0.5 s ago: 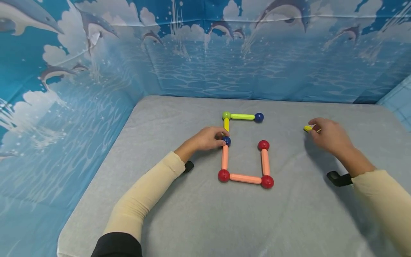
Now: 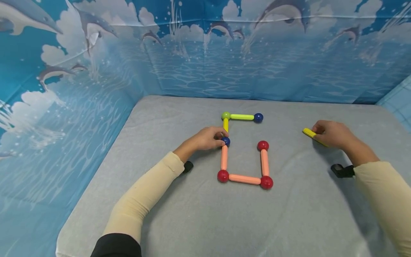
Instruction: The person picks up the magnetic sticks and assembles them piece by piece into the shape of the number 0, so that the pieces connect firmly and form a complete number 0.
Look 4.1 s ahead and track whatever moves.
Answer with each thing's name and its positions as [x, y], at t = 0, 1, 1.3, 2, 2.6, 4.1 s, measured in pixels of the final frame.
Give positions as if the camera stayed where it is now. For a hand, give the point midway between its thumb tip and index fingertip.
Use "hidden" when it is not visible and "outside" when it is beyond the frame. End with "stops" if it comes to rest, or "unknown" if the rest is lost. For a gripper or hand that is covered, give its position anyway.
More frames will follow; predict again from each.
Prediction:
yellow magnetic stick: [314, 136] [300, 127] [286, 122] [263, 125] [261, 129] [261, 131]
right hand: [323, 136] [302, 119] [289, 115] [268, 118] [267, 122] [268, 126]

